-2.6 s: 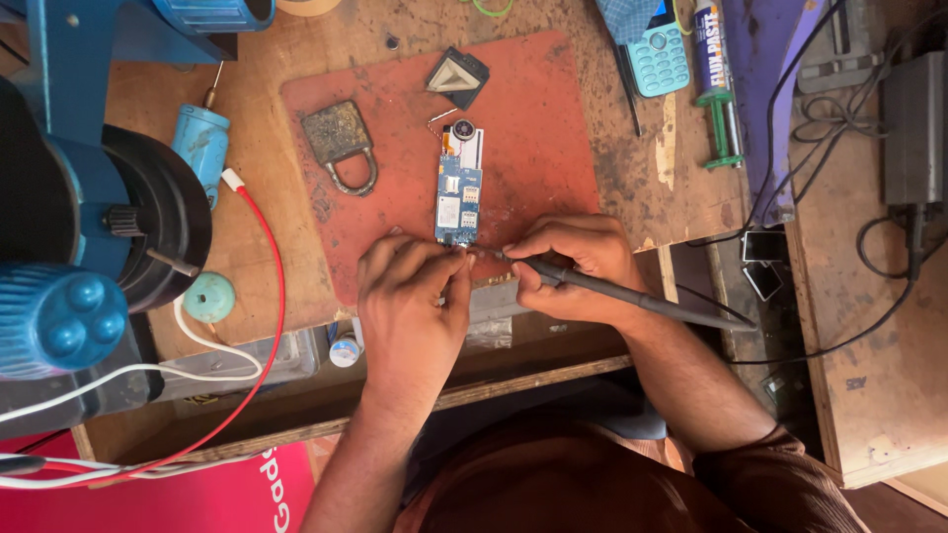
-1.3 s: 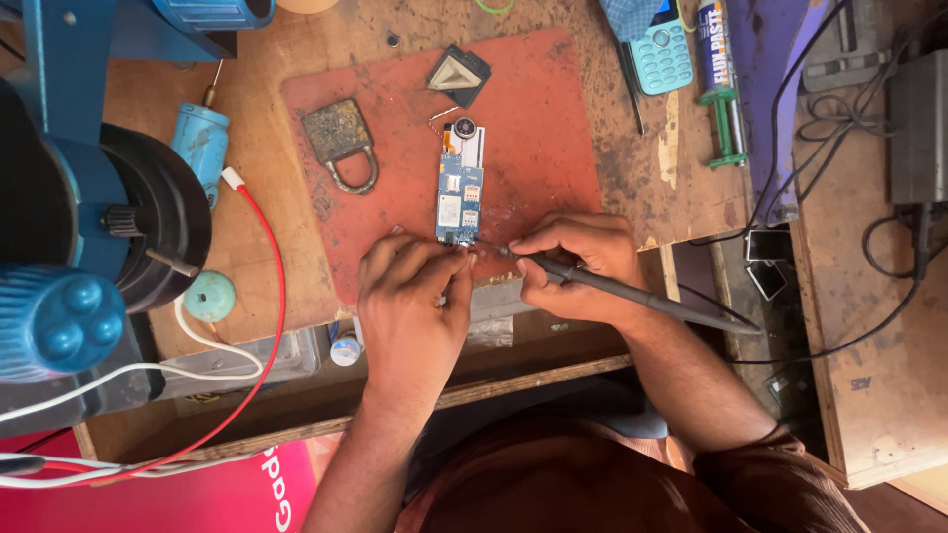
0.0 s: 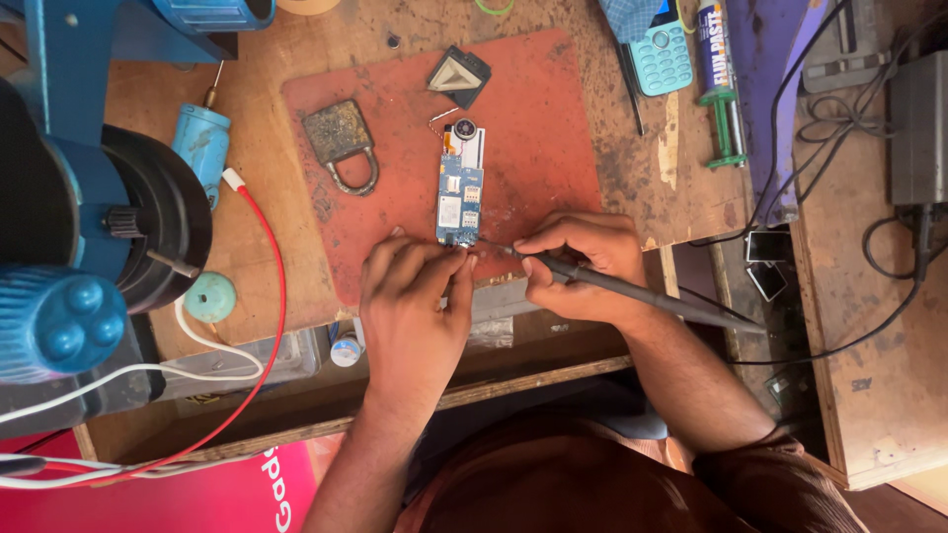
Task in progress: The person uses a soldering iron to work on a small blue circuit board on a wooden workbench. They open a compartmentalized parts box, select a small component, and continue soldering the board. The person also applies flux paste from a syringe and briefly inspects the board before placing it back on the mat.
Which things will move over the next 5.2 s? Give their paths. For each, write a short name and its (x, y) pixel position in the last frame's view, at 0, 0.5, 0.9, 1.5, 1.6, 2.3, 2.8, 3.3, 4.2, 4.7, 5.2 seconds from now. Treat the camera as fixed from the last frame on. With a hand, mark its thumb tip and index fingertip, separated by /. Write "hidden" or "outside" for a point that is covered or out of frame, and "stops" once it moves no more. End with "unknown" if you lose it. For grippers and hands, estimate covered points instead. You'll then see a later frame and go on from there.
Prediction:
black soldering iron: (612, 283) (613, 282) (610, 285) (615, 285) (612, 286) (603, 289) (600, 290) (596, 292) stops

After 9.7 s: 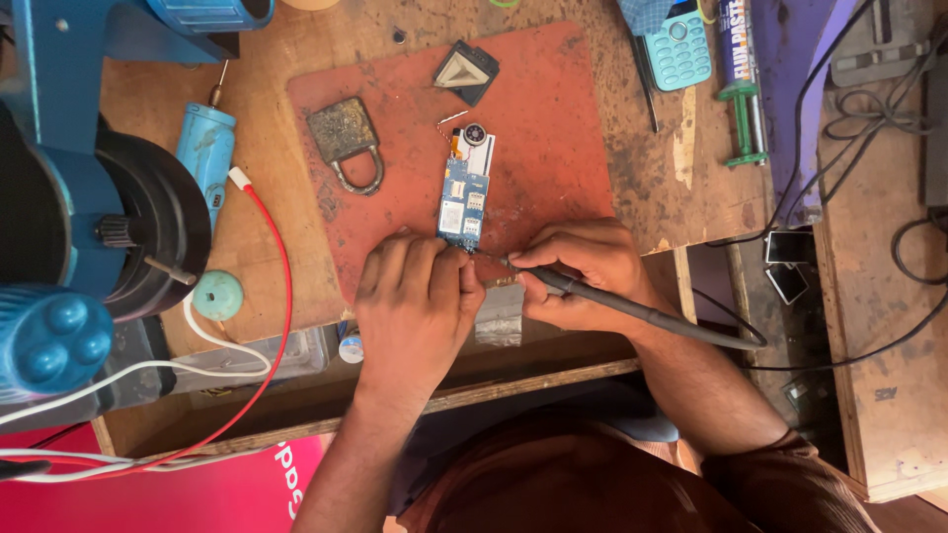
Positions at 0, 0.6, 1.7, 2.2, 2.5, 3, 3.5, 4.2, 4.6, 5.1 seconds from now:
black soldering iron: (603, 296) (603, 297) (599, 300) (598, 300) (598, 301) (602, 299) (600, 300) (610, 298) (592, 278) (569, 286)
right hand: (521, 278)/(522, 259) (521, 278)/(521, 262) (519, 278)/(522, 260) (519, 278)/(521, 262) (518, 279)/(520, 262) (521, 276)/(523, 258) (518, 279)/(521, 262) (527, 274)/(530, 253) (530, 243)/(528, 223) (517, 238)/(516, 219)

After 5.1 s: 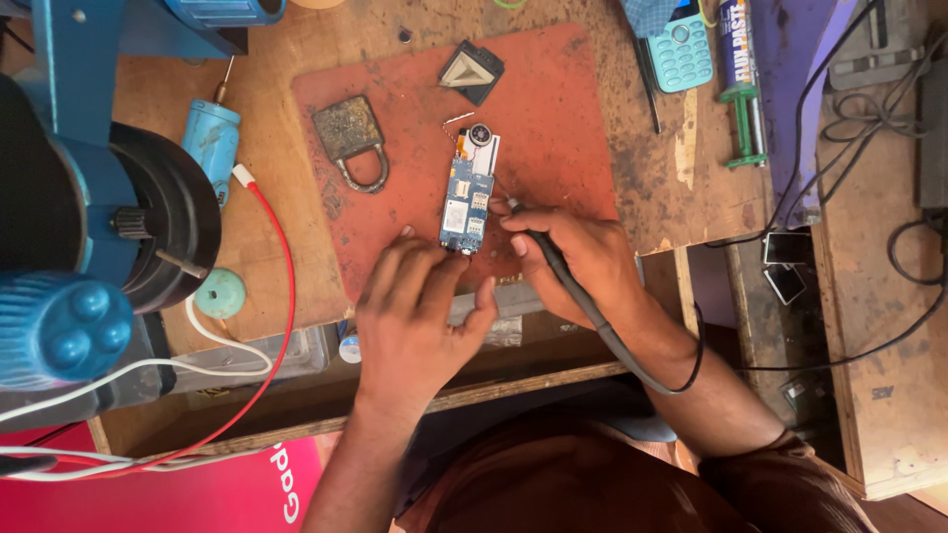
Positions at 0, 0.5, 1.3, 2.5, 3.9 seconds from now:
blue circuit board: (470, 197) (483, 187) (477, 245) (492, 305) (449, 238)
black soldering iron: (570, 284) (644, 279) (658, 311) (689, 365) hidden
left hand: (473, 270)/(459, 258) (495, 231)/(450, 182) (501, 273)/(474, 266) (508, 338)/(477, 332) (444, 266)/(397, 230)
right hand: (519, 238)/(517, 219) (615, 236)/(606, 214) (582, 320)/(637, 257) (610, 371)/(672, 331) outside

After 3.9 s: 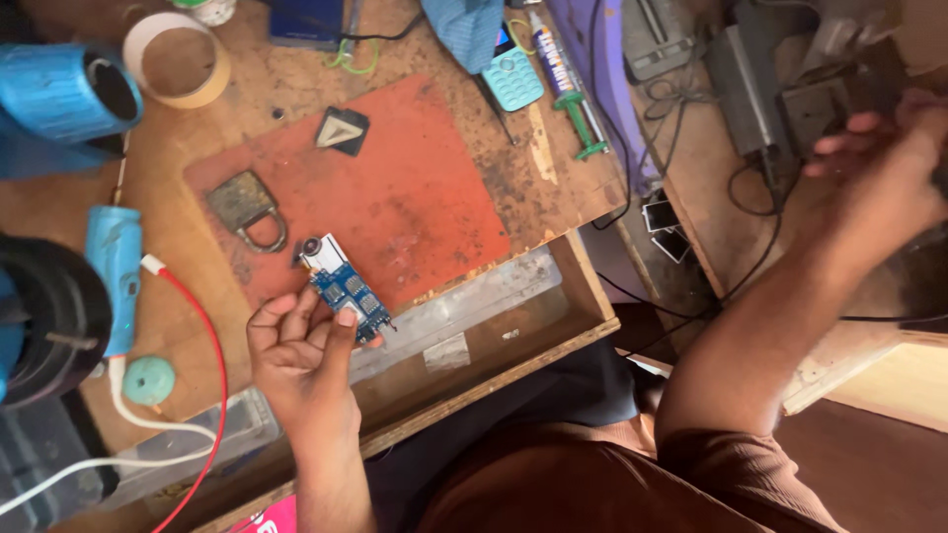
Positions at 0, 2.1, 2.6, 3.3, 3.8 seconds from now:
blue circuit board: (344, 290) (329, 358) (270, 404) (233, 435) (375, 305)
wooden drawer: (422, 364) (422, 364) (371, 417) hidden hidden
left hand: (347, 315)/(296, 295) (307, 370)/(288, 350) (256, 420)/(235, 413) (217, 455)/(195, 447) (353, 312)/(344, 295)
right hand: (918, 119)/(894, 111) (810, 157)/(755, 176) (467, 414)/(460, 392) (413, 326)/(410, 313) (531, 385)/(559, 387)

